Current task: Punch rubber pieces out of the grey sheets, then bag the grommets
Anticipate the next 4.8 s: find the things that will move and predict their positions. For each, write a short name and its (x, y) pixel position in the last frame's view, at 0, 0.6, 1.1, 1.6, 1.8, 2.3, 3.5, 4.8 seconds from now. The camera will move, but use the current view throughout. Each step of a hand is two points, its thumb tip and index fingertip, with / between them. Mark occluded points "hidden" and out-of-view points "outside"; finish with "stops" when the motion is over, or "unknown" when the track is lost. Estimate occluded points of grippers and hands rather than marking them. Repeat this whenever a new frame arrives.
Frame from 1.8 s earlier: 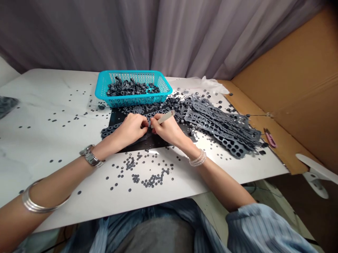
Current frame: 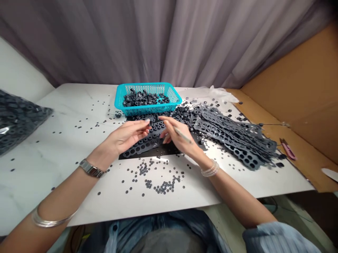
white pen-shaped craft knife: (178, 132) (203, 115) (181, 127) (175, 130) (175, 130) (173, 130) (181, 125) (169, 131)
grey perforated rubber sheet: (153, 135) (159, 130) (153, 130) (153, 131) (154, 131) (152, 132) (151, 137) (154, 130)
left hand: (150, 122)/(150, 124) (149, 128)/(147, 132) (154, 135)/(154, 133) (155, 135)/(155, 134) (156, 135)/(154, 135) (154, 132)/(155, 136) (146, 123)/(146, 125) (151, 137)/(152, 136)
right hand: (164, 122)/(158, 121) (202, 108)/(208, 97) (165, 124)/(164, 125) (161, 131)/(161, 137) (160, 131)/(161, 138) (161, 132)/(161, 139) (165, 126)/(164, 129) (156, 134)/(157, 141)

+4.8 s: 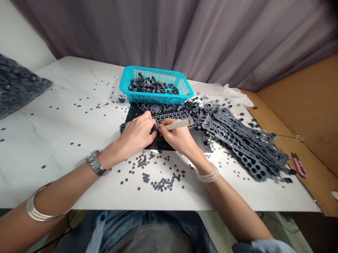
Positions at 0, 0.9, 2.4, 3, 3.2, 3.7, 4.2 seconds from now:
white pen-shaped craft knife: (176, 125) (185, 120) (173, 127) (168, 124) (171, 124) (179, 122) (181, 124)
left hand: (155, 129)/(156, 128) (146, 110)/(142, 108) (150, 132)/(152, 131) (149, 130)/(150, 134) (149, 119)/(148, 121) (147, 111)/(144, 114) unknown
right hand: (162, 126)/(162, 134) (167, 120)/(165, 125) (158, 128)/(157, 135) (158, 126)/(158, 134) (158, 125)/(158, 133) (162, 120)/(160, 125) (177, 110)/(174, 110)

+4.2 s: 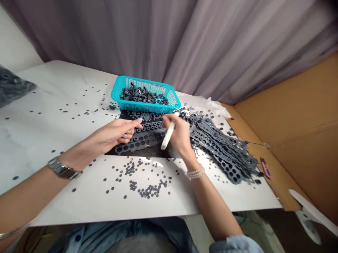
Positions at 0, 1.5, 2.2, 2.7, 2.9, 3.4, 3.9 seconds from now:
white pen-shaped craft knife: (169, 132) (156, 134) (150, 131) (168, 126) (169, 127) (157, 133) (155, 136)
right hand: (165, 119)/(163, 120) (145, 135)/(145, 141) (145, 133)/(144, 139) (150, 128)/(150, 132) (152, 126)/(151, 130) (142, 133)/(141, 139) (140, 135)/(139, 141)

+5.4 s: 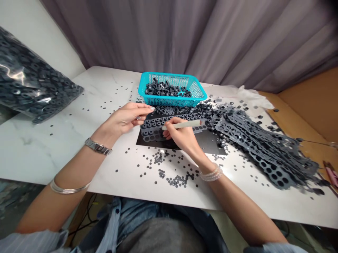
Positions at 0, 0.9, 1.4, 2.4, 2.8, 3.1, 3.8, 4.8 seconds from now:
white pen-shaped craft knife: (183, 125) (197, 121) (221, 115) (192, 121) (180, 129) (178, 130) (172, 127) (188, 124)
left hand: (154, 110)/(149, 112) (157, 99)/(156, 99) (176, 69)/(171, 71) (152, 130)/(157, 131) (154, 132)/(157, 133) (155, 132)/(154, 136) (155, 128)/(155, 134) (153, 114)/(155, 112)
right hand: (167, 122)/(166, 130) (193, 113)/(193, 118) (212, 104)/(207, 113) (177, 117)/(176, 125) (164, 126)/(165, 135) (163, 126)/(164, 136) (162, 126)/(165, 135) (171, 117)/(170, 125)

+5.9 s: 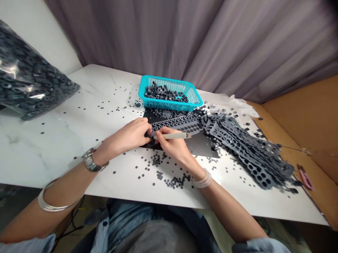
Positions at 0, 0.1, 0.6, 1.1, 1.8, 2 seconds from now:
white pen-shaped craft knife: (172, 136) (172, 136) (167, 135) (181, 130) (176, 135) (173, 139)
left hand: (147, 136)/(150, 136) (148, 137)/(149, 137) (147, 134)/(148, 140) (149, 114)/(145, 114) (159, 79)/(157, 80) (174, 77)/(173, 73)
right hand: (158, 132)/(158, 141) (157, 132)/(157, 141) (156, 132)/(160, 140) (163, 125)/(162, 133) (163, 129)/(165, 140) (159, 132)/(160, 143)

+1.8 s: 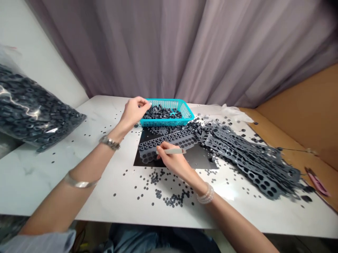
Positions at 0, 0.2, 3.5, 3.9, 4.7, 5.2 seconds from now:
white pen-shaped craft knife: (171, 151) (168, 155) (199, 131) (208, 135) (199, 139) (193, 136)
grey perforated rubber sheet: (167, 144) (167, 146) (148, 148) (146, 152) stops
left hand: (151, 104)/(150, 104) (163, 100)/(163, 96) (155, 144)/(158, 138) (173, 160)/(178, 148) (178, 141)/(180, 141) (179, 140)/(178, 142)
right hand: (158, 146)/(161, 156) (154, 150)/(156, 160) (190, 124)/(188, 129) (196, 127)/(194, 132) (186, 136)/(186, 142) (184, 136)/(186, 142)

